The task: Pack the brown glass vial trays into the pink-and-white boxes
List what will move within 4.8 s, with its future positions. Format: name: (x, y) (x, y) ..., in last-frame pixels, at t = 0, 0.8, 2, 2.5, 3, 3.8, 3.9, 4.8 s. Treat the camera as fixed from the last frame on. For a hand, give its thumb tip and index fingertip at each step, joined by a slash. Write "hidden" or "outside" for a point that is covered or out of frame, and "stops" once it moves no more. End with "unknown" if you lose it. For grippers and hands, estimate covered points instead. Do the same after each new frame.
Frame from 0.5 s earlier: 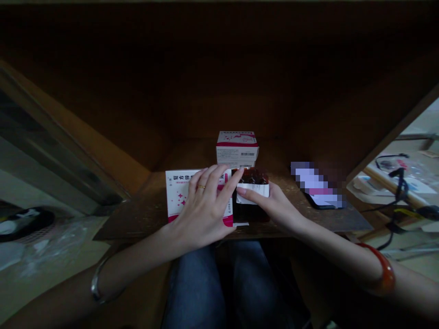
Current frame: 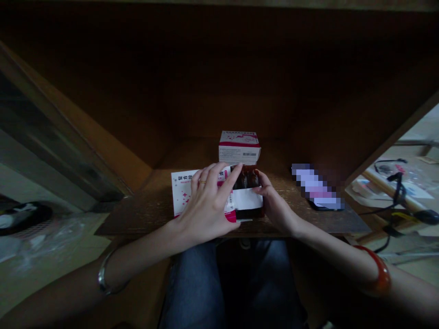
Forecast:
pink-and-white medicine box: (204, 195) (203, 197) (210, 201) (212, 202) (227, 188) (239, 124) (239, 130) (240, 133)
folded white paper leaflet: (247, 198) (240, 193) hidden hidden hidden hidden hidden hidden
left hand: (234, 213)/(240, 165) (237, 211)/(238, 164) (245, 216)/(247, 175) (247, 220)/(251, 182) (246, 216)/(228, 160) (242, 126)/(240, 113) (241, 127)/(241, 118) (249, 200)/(251, 196)
right hand: (253, 189)/(247, 170) (239, 203)/(244, 206) (242, 207)/(247, 171) (240, 214)/(249, 176) (244, 196)/(251, 169) (253, 123)/(250, 117) (252, 124)/(248, 121) (253, 184)/(247, 175)

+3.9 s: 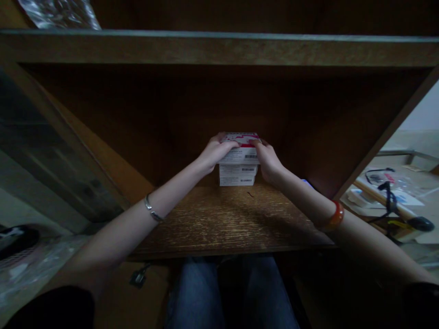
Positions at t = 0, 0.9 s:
left hand: (240, 145)/(240, 138) (251, 214)/(253, 210)
right hand: (249, 142)/(246, 140) (254, 198)/(248, 189)

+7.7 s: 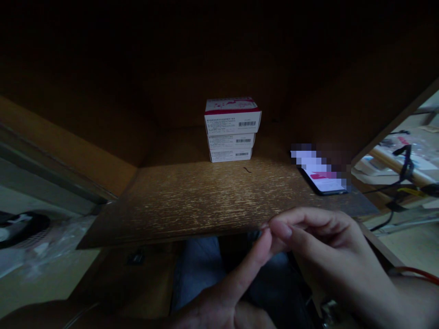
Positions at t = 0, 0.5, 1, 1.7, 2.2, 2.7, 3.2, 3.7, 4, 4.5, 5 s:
right hand: (272, 227)/(269, 238) (265, 230)/(255, 215) (277, 234)/(251, 233) (274, 247)/(252, 241) (277, 250)/(255, 257) (273, 251)/(251, 226) (271, 255)/(248, 222) (270, 246)/(246, 231) (266, 244)/(245, 231) (244, 262)/(238, 247) (249, 274)/(242, 266)

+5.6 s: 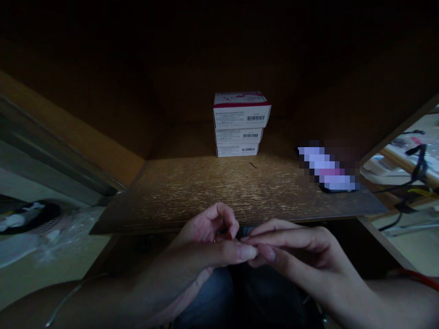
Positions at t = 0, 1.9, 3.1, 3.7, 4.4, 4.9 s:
pink-and-white medicine box: (241, 111) (236, 139) (229, 139) (178, 129) (153, 167) (156, 168)
tray of brown glass vials: hidden hidden hidden (245, 164) (244, 170) (244, 173)
left hand: (254, 252)/(231, 235) (224, 162)/(202, 130) (204, 142)/(193, 116) (137, 128)/(139, 120) (124, 167)/(117, 168) (171, 178)/(168, 168)
right hand: (258, 261)/(245, 262) (267, 153)/(263, 143) (266, 155)/(260, 154) (255, 161)/(249, 161) (253, 166)/(249, 166) (252, 169)/(250, 170)

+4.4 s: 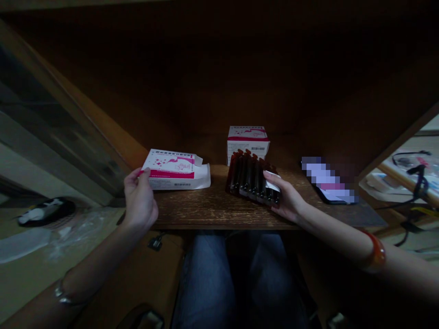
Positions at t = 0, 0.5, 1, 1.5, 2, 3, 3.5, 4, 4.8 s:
pink-and-white medicine box: (248, 141) (248, 141) (248, 141) (248, 141) (248, 141) (248, 141) (248, 140) (250, 132) (243, 132)
tray of brown glass vials: (252, 177) (252, 179) (249, 182) (249, 180) (246, 185) (248, 188) stops
folded white paper leaflet: (272, 181) (273, 182) (269, 183) (267, 173) (274, 167) (289, 170) stops
left hand: (151, 169)/(145, 169) (188, 181)/(185, 172) (221, 169)/(219, 161) (243, 173)/(238, 167) (241, 177)/(239, 171) (233, 159)/(228, 154) (232, 144)/(240, 143) (232, 141)/(239, 137) (231, 144)/(214, 128)
right hand: (259, 174)/(256, 174) (259, 176)/(257, 177) (255, 179)/(250, 179) (267, 168)/(264, 162) (275, 170)/(275, 173) (285, 150)/(283, 145) (265, 135)/(258, 141) (272, 131)/(259, 135) (271, 137)/(265, 127)

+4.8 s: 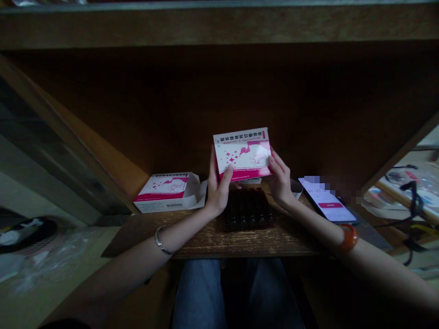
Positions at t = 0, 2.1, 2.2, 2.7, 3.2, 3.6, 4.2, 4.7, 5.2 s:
pink-and-white medicine box: (244, 155) (160, 171) (158, 170) (168, 176) (158, 181) stops
tray of brown glass vials: hidden (255, 158) (255, 158) (255, 158) (250, 158) (249, 186) (252, 199) stops
folded white paper leaflet: hidden (271, 158) (271, 157) (271, 157) (268, 157) (262, 173) (269, 172) (287, 167) (284, 180)
left hand: (231, 164)/(213, 147) (138, 166)/(133, 160) (139, 168)/(130, 158) (169, 180)/(166, 172) (187, 161)/(180, 153) (240, 172)/(235, 171) (238, 181)/(230, 190) (236, 181)/(229, 192) (235, 180)/(240, 186)
right hand: (270, 157)/(263, 146) (262, 160)/(257, 159) (262, 160)/(256, 159) (262, 161)/(257, 158) (259, 158)/(254, 155) (254, 178)/(246, 180) (262, 174)/(264, 174) (280, 167)/(282, 161) (279, 184)/(280, 181)

